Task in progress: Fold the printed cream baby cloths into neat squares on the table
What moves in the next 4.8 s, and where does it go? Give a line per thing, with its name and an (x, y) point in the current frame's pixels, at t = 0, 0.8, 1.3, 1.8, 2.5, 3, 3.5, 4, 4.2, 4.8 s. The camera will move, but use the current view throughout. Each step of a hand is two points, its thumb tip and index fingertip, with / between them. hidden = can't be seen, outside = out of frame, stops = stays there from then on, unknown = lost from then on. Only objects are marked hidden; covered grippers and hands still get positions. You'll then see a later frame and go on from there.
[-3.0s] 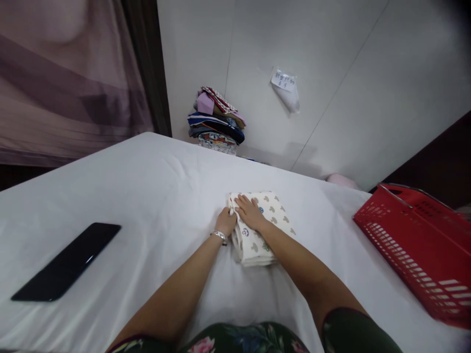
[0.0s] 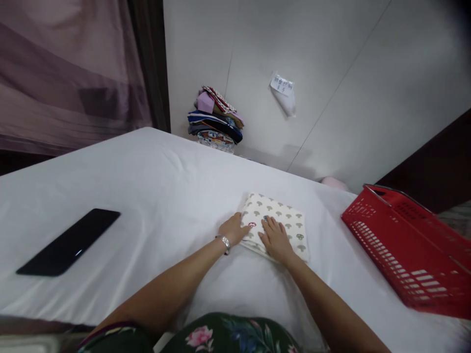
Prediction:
folded cream cloth with mushroom print: (274, 225) (267, 230) (265, 232) (263, 229) (269, 225) (272, 224) stops
left hand: (250, 226)/(242, 217) (250, 225)/(244, 227) (247, 225)/(245, 226) (244, 223)/(241, 227) (240, 220)/(237, 223) (234, 228)/(240, 219) (236, 230)/(242, 223) (238, 231)/(243, 225) (245, 231)/(249, 226) (244, 227)/(247, 225)
right hand: (260, 234)/(260, 222) (248, 195)/(249, 186) (248, 196)/(248, 193) (246, 185)/(246, 185) (248, 200)/(249, 194) (258, 240)/(254, 233) (260, 241)/(255, 239) (283, 250)/(277, 245) (302, 255)/(295, 246) (301, 259)/(294, 252)

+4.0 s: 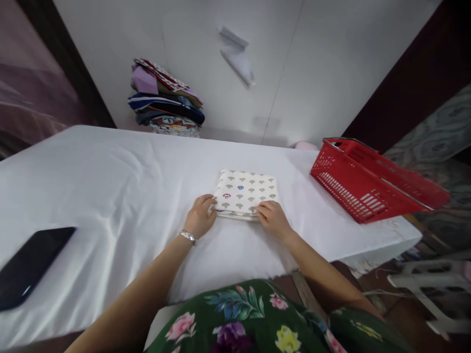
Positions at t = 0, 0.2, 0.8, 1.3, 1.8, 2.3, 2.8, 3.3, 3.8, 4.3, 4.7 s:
left hand: (215, 210)/(219, 202) (222, 207)/(225, 202) (221, 205)/(224, 203) (231, 206)/(236, 205) (233, 217)/(237, 206) (233, 213)/(236, 206) (235, 211)/(236, 207) (233, 212)/(239, 208) (223, 212)/(238, 203) (224, 216)/(241, 205) (242, 223)/(243, 207)
right hand: (259, 214)/(254, 211) (276, 213)/(270, 208) (276, 216)/(270, 213) (271, 210)/(265, 206) (265, 221)/(263, 211) (268, 218)/(263, 211) (272, 213)/(264, 206) (273, 218)/(265, 211) (272, 220)/(265, 208) (279, 217)/(268, 207) (262, 211)/(258, 197)

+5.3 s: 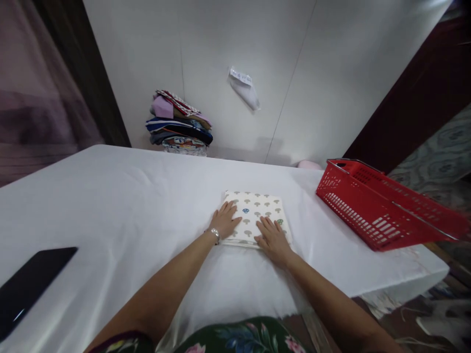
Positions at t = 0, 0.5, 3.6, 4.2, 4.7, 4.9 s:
folded cream cloth with mushroom print: (253, 217) (251, 217) (243, 228) (240, 224) (235, 226) (239, 225)
left hand: (241, 217)/(238, 206) (232, 208)/(221, 200) unknown
right hand: (257, 237)/(255, 223) (276, 210)/(282, 207) (260, 216)/(260, 215) (261, 218)/(262, 218) (235, 227)/(236, 228) (209, 245)/(219, 239)

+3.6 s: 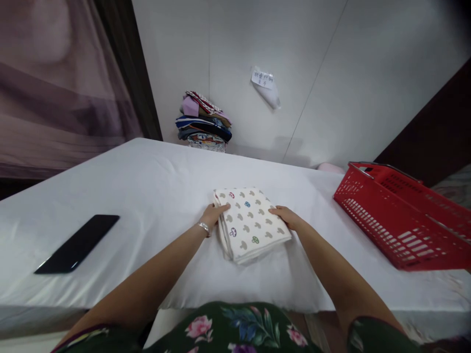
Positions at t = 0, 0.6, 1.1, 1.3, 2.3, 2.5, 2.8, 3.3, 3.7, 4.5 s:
folded cream cloth with mushroom print: (251, 222) (248, 217) (243, 218) (247, 217) (244, 217) (242, 224) (240, 225) (240, 225) (243, 222) (245, 219)
right hand: (268, 212)/(269, 211) (269, 214)/(270, 215) (243, 218)/(244, 219) (218, 230)/(227, 228) (224, 226)/(223, 230) (224, 205)/(225, 208) (219, 201)/(225, 203) (217, 198)/(220, 202) (218, 202)/(214, 203) (257, 202)/(258, 196)

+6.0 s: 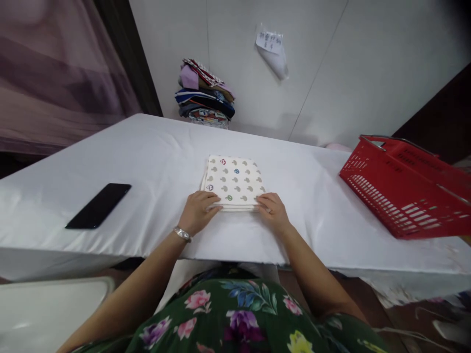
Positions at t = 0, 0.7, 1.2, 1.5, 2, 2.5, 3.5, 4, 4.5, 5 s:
left hand: (220, 206)/(220, 201) (212, 206)/(214, 205) (220, 206)/(221, 205) (218, 207)/(219, 207) (219, 210)/(219, 206) (218, 209)/(217, 208) (221, 210)/(220, 207) (209, 211)/(214, 204) (208, 213)/(215, 206) (212, 188)/(205, 188)
right hand: (258, 206)/(254, 200) (259, 209)/(253, 205) (258, 208)/(253, 203) (256, 209)/(251, 205) (257, 208)/(252, 203) (255, 210)/(251, 204) (266, 206)/(258, 199) (264, 208)/(260, 201) (243, 217)/(238, 198) (238, 220)/(235, 202)

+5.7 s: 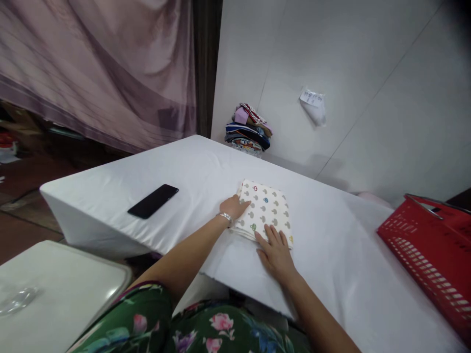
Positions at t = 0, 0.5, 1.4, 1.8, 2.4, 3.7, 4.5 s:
folded cream cloth with mushroom print: (263, 211) (261, 211) (259, 211) (259, 213) (260, 212) (260, 207) (262, 149)
left hand: (248, 201)/(238, 202) (239, 201)/(236, 205) (239, 200)/(239, 196) (250, 212)/(241, 197) (249, 210)/(241, 197) (246, 190)/(242, 186) (239, 157)/(238, 145)
right hand: (262, 249)/(256, 233) (250, 227)/(251, 212) (241, 200)/(241, 192) (241, 193)/(241, 185) (250, 188)/(251, 181) (278, 180)/(276, 174) (292, 153)/(294, 140)

